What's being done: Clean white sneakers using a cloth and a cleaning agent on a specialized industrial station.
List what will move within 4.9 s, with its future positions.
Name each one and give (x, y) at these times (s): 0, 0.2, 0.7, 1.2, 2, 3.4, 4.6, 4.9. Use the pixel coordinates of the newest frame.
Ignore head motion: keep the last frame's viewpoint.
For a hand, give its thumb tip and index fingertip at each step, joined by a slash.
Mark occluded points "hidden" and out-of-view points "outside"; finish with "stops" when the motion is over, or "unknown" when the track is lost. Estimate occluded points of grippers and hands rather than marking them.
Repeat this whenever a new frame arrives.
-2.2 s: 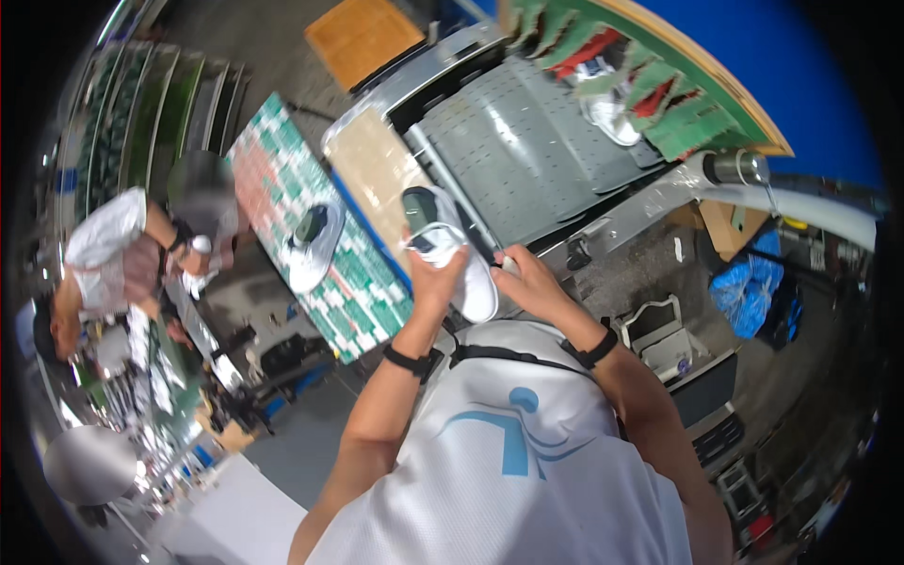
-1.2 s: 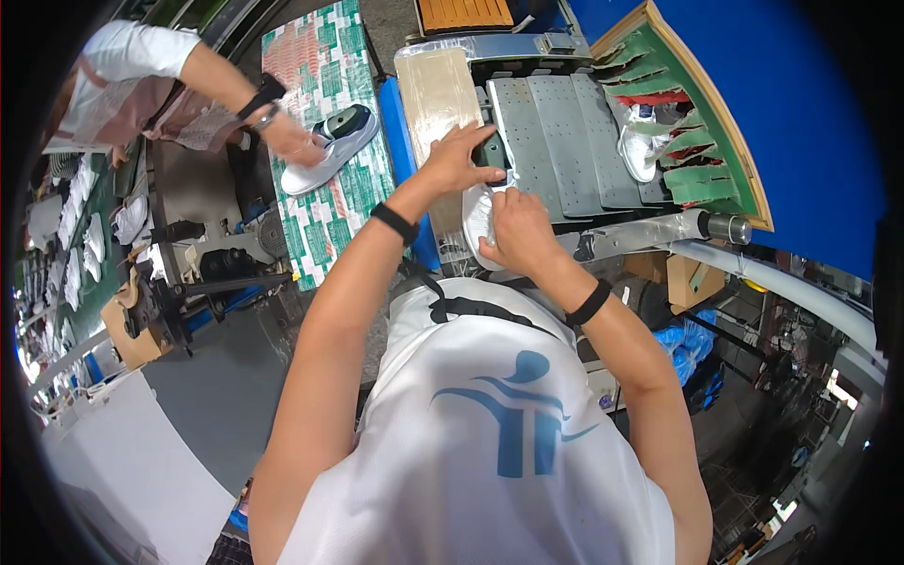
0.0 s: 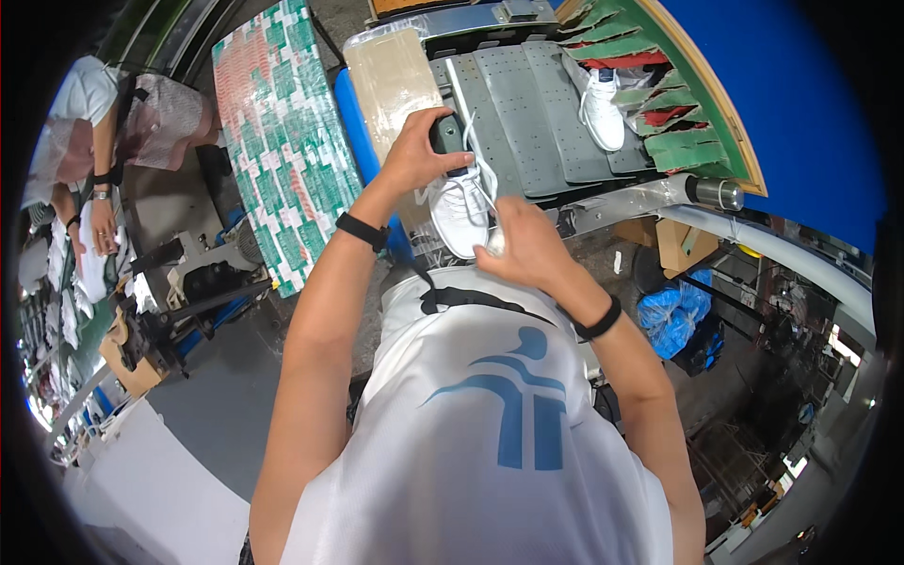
white sneaker: (458, 191) (455, 190) (457, 192) (447, 188) (300, 143) stops
white sneaker: (600, 109) (600, 109) (600, 109) (600, 109) (600, 109) (600, 109) (453, 175) (455, 173)
white-handled metal hook tool: (496, 239) (476, 231) (493, 243) (496, 197) (508, 236) hidden (494, 220) (491, 228)
left hand: (469, 160)/(450, 112) (473, 162)/(451, 112) (472, 159)/(452, 112) (443, 161)/(427, 117) (315, 126)/(300, 105) (715, 395)/(695, 336) (455, 194)/(433, 180) (367, 128)/(367, 122)
right hand: (482, 253)/(502, 219) (462, 242)/(480, 207) (480, 255)/(498, 222) (481, 205)/(495, 204) (495, 241)/(507, 244) (501, 254)/(510, 253) (482, 229)/(496, 216) (474, 240)/(491, 218)

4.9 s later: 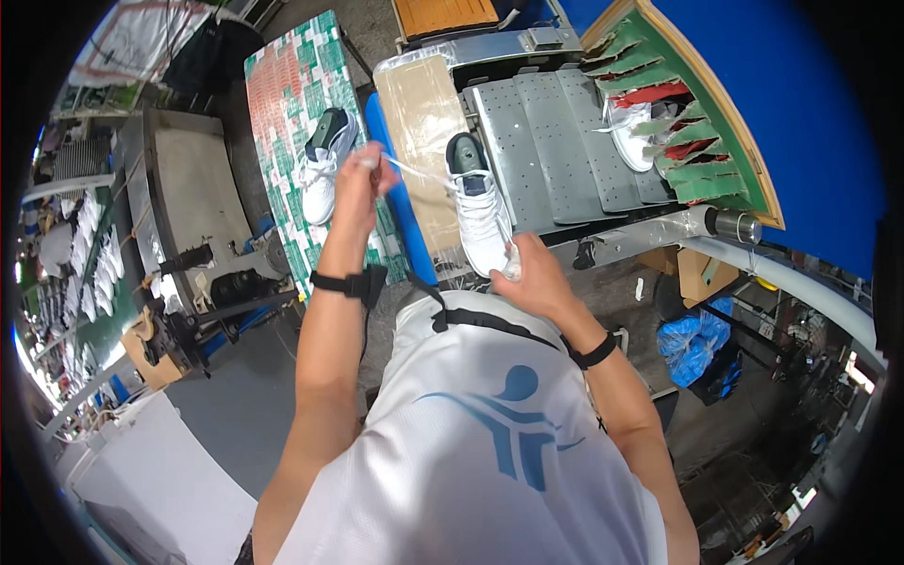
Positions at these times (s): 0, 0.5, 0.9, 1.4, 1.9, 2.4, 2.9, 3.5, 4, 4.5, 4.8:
white sneaker: (479, 206) (479, 198) (482, 211) (480, 213) (482, 209) (484, 206) (482, 211) (480, 211) (482, 207) (467, 208) (428, 209)
white-handled metal hook tool: (511, 260) (470, 240) (509, 239) (522, 259) (492, 256) (475, 261) (512, 246) (501, 254) (499, 244) (504, 216) (485, 224)
left hand: (397, 156)/(397, 150) (489, 182)/(477, 139) (491, 188)/(475, 137) (487, 181)/(470, 136) (495, 184)/(478, 137) (495, 183)/(477, 136) (492, 184)/(477, 137) (491, 183)/(477, 137) (491, 182)/(477, 135) (455, 193)/(419, 154) (425, 201)/(409, 184)
right hand: (495, 270)/(512, 250) (455, 259)/(477, 236) (492, 255)/(513, 231) (513, 268)/(530, 236) (479, 267)/(499, 236) (465, 276)/(486, 249) (500, 255)/(522, 233) (496, 262)/(514, 235) (493, 260)/(514, 232) (489, 227)/(498, 224) (484, 233)/(483, 249)

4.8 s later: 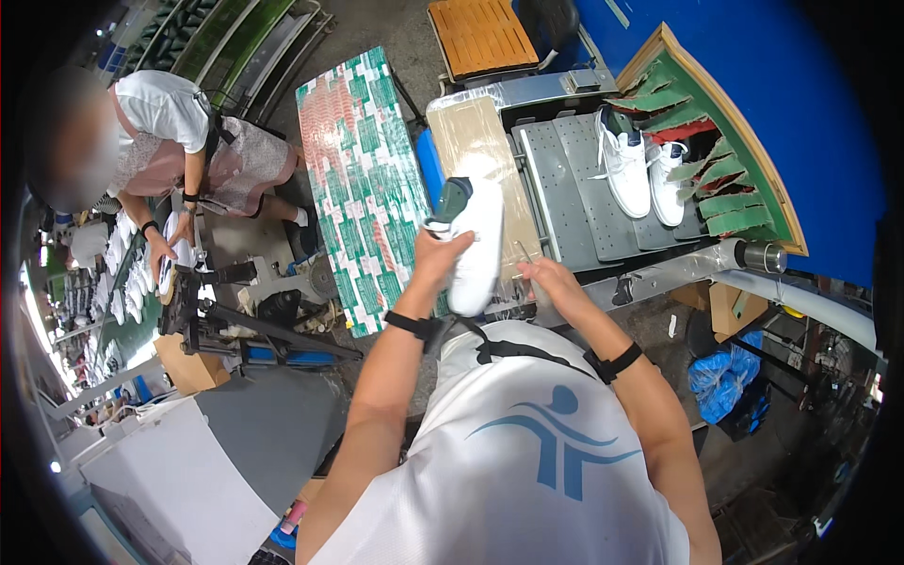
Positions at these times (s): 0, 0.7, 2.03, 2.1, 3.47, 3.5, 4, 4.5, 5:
white sneaker: (473, 244) (372, 188) (372, 188) (372, 188) hidden hidden hidden hidden hidden
white sneaker: (624, 167) (624, 167) (515, 259) (515, 247) (519, 249) stops
white-handled metal hook tool: (528, 260) (576, 319) (555, 279) (554, 284) (553, 272) (551, 274) (563, 311) (590, 313) (549, 313)
left hand: (471, 237)/(455, 220) (619, 196)/(585, 163) (520, 203)/(517, 182) (510, 228)/(505, 201) (532, 226)/(519, 173) (535, 225)/(519, 172) stops
right hand: (528, 268)/(526, 284) (564, 328)/(574, 327) (541, 286)/(549, 282) (537, 292)/(550, 281) (539, 285)/(560, 263) (538, 285)/(559, 262) (549, 321)/(569, 298) (575, 322)/(590, 303) (537, 320)/(561, 297)

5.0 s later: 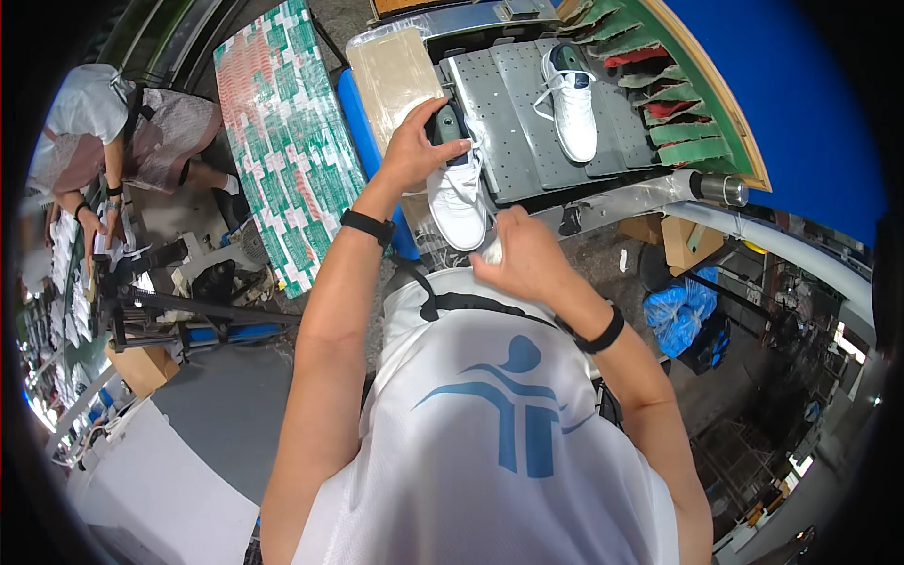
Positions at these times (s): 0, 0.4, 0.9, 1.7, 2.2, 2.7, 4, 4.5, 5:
white sneaker: (456, 181) (456, 175) (453, 176) (452, 180) (455, 181) (456, 183) (369, 175) (304, 146) (304, 146)
white sneaker: (572, 106) (572, 106) (572, 106) (572, 106) (572, 106) (572, 106) (572, 106) (572, 106) (664, 98)
white-handled metal hook tool: (492, 247) (467, 229) (467, 229) (458, 243) (495, 244) (485, 244) (459, 210) (530, 258) (565, 254)
left hand: (468, 147)/(446, 101) (473, 148)/(448, 101) (470, 150)/(448, 103) (464, 149)/(444, 101) (463, 151)/(443, 103) (465, 150)/(445, 102) (369, 166)/(344, 147) (501, 137)/(478, 109) (540, 112)/(528, 98)
right hand: (479, 256)/(503, 229) (454, 238)/(477, 209) (458, 244)/(479, 214) (447, 257)/(469, 227) (481, 251)/(501, 223) (475, 250)/(497, 224) (453, 217)/(458, 224) (515, 267)/(525, 267) (550, 256)/(555, 253)

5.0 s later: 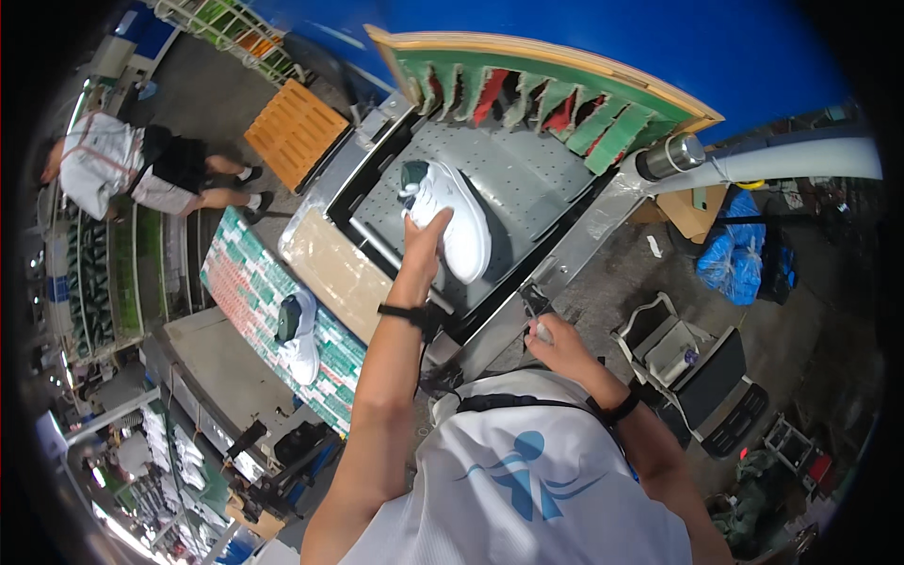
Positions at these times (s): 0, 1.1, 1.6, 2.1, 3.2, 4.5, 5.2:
white sneaker: (449, 219) (402, 327) (402, 327) (408, 337) (408, 338) (316, 358) (300, 365)
white-handled metal hook tool: (541, 331) (420, 367) (404, 401) (437, 353) (453, 377) (468, 369) (541, 327)
left hand: (449, 214)/(435, 203) (384, 309)/(351, 278) (400, 313)/(369, 280) (407, 310)/(369, 279) (407, 307)/(368, 275) (301, 375)/(279, 360) (521, 155)/(526, 143)
right hand: (525, 343)/(534, 332) (418, 374)/(417, 345) (395, 419)/(415, 390) (428, 365)/(440, 333) (441, 394)/(451, 361) (434, 362)/(441, 372) (534, 334)/(533, 337)

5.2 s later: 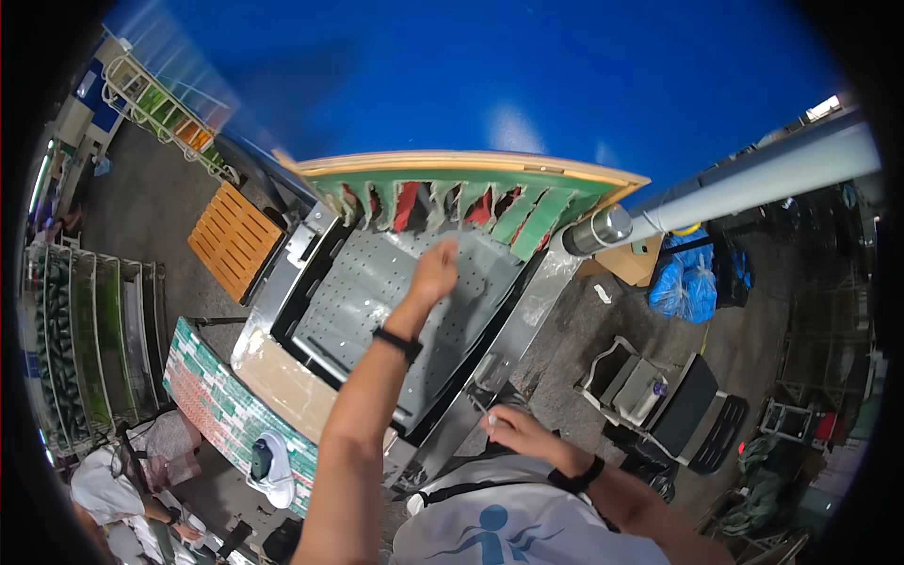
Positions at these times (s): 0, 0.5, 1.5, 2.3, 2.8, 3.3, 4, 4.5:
white sneaker: hidden hidden (411, 341) (357, 427) (360, 426) (360, 421) (364, 423) (365, 435)
white-handled metal hook tool: (493, 421) (528, 410) (504, 420) (389, 473) (380, 458) (383, 476) stops
left hand: (455, 255)/(460, 240) (475, 225)/(471, 218) (413, 340)/(415, 321) (362, 440)/(341, 424) (341, 423)/(316, 405) (352, 408)/(316, 377) (346, 429)/(330, 412) (343, 442)/(336, 442)
right hand: (487, 429)/(487, 430) (519, 418)/(521, 416) (502, 413)/(492, 418) (386, 484)/(382, 458) (380, 471)/(375, 440) (381, 496)/(389, 466) (385, 491)/(396, 467) (381, 490)/(395, 471)

